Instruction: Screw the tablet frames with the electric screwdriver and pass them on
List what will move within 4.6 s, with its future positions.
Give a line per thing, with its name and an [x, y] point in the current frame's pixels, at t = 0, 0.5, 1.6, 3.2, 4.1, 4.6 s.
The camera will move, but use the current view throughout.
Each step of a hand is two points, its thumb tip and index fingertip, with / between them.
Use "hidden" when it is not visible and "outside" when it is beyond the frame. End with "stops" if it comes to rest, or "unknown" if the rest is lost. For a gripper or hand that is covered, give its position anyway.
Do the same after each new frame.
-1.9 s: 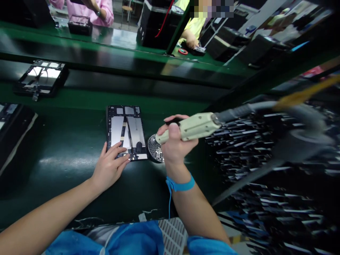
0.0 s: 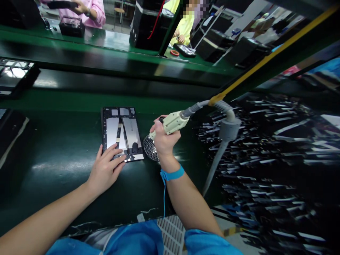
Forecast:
pale green electric screwdriver: [173, 123] [181, 127] [143, 147] [168, 133] [169, 132] [165, 132]
open black tablet frame: [122, 133] [121, 134] [118, 129] [76, 86] stops
open black tablet frame: [8, 131] [8, 131] [8, 131] outside [103, 152] [124, 157]
left hand: [121, 162]/[126, 158] [123, 162]/[125, 155] [123, 161]/[127, 154] outside [63, 167]/[62, 160] [109, 174]/[112, 166]
right hand: [156, 121]/[159, 118] [161, 122]/[163, 122] [123, 149]/[128, 138] [150, 130]/[151, 133] [152, 131]/[152, 127] [150, 134]/[151, 129]

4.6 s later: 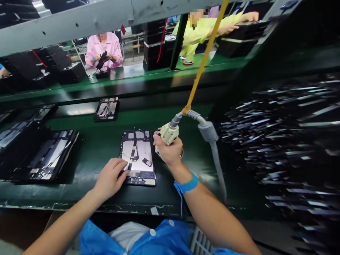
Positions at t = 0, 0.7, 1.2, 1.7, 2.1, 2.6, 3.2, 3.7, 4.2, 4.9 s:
pale green electric screwdriver: [168, 134] [167, 134] [169, 134] [171, 133] [177, 132] [179, 126] [183, 128] [182, 129] [155, 140] [150, 146]
open black tablet frame: [138, 157] [139, 157] [139, 156] [137, 154] [135, 141] [134, 137] stops
left hand: [127, 171]/[129, 164] [132, 185]/[137, 182] [134, 185]/[140, 182] [135, 181]/[139, 178] [138, 165]/[139, 162] [137, 162]/[140, 160] stops
right hand: [155, 136]/[157, 133] [154, 136]/[157, 134] [154, 137]/[157, 134] [156, 136]/[159, 133] [160, 133]/[163, 130] [164, 127]/[168, 125] [167, 127]/[171, 127] [165, 128]/[168, 126] [140, 144]/[143, 136] [132, 150]/[137, 142]

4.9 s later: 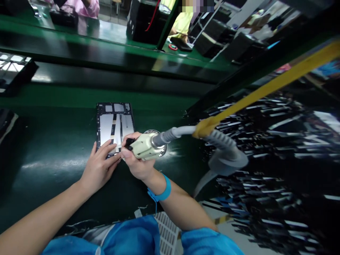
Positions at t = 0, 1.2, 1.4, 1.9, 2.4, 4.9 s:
pale green electric screwdriver: [145, 147] [190, 129] [154, 139] [136, 141] [136, 141] [178, 132]
open black tablet frame: [115, 129] [114, 129] [107, 129] [103, 129] [108, 123] [43, 83]
left hand: [116, 159]/[123, 155] [118, 158]/[121, 149] [121, 160]/[122, 147] stops
right hand: [119, 151]/[125, 139] [168, 124]/[172, 121] [136, 139]/[141, 129] [120, 143]/[125, 132] [117, 143]/[124, 131] [144, 131]/[144, 128]

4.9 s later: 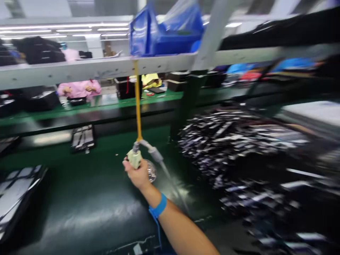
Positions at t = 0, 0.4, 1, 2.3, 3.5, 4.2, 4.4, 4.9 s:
pale green electric screwdriver: [134, 157] [137, 154] [139, 145] [139, 145] [139, 145] [140, 141] [136, 145] [125, 153]
open black tablet frame: [15, 195] [33, 196] [104, 190] [107, 183] [106, 185] [107, 173] [107, 172] [107, 170]
round perforated screw tray: [149, 171] [149, 171] [142, 173] hidden [141, 175] [137, 176] stops
right hand: [123, 163]/[125, 161] [128, 156]/[131, 152] [150, 163]/[151, 169] unknown

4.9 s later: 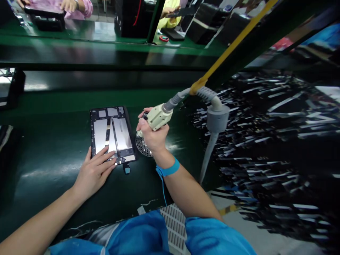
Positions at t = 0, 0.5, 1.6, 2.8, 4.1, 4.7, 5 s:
pale green electric screwdriver: [157, 118] [156, 118] [132, 146] [169, 126] [164, 111] [173, 103] [173, 103]
open black tablet frame: [112, 136] [107, 135] [92, 135] [88, 136] [63, 93] [41, 86] [41, 86]
round perforated screw tray: [146, 144] [146, 144] [146, 144] [146, 144] [146, 144] [144, 153] [141, 162]
left hand: [112, 165]/[117, 161] [113, 164]/[117, 159] [112, 161]/[119, 159] [116, 164]/[118, 154] [95, 111]/[96, 106] [106, 141]/[106, 133] [108, 142]/[110, 137]
right hand: [140, 118]/[143, 111] [141, 118]/[145, 111] [113, 151]/[117, 139] [140, 126]/[143, 118] [135, 118]/[148, 100] [140, 161]/[149, 137] [140, 173]/[143, 143]

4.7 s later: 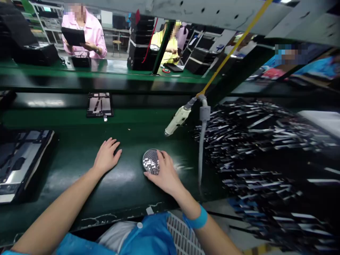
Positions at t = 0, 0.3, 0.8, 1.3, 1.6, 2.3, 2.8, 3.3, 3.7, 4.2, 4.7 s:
round perforated screw tray: [152, 161] [150, 169] [151, 165] [150, 163] [149, 166] [143, 167] stops
left hand: [120, 149]/[120, 142] [122, 150]/[123, 146] [145, 183]/[147, 151] [141, 163]/[144, 153] [136, 159]/[143, 153] [131, 150]/[137, 150] [131, 151]/[137, 152] stops
right hand: [148, 170]/[157, 148] [149, 180]/[152, 153] [152, 185]/[158, 157] [143, 193]/[142, 164] [143, 195]/[140, 165] [140, 193]/[136, 163] [142, 196]/[134, 166] [146, 195]/[138, 169] [136, 160]/[137, 167] [142, 151]/[141, 153] [143, 162]/[139, 164]

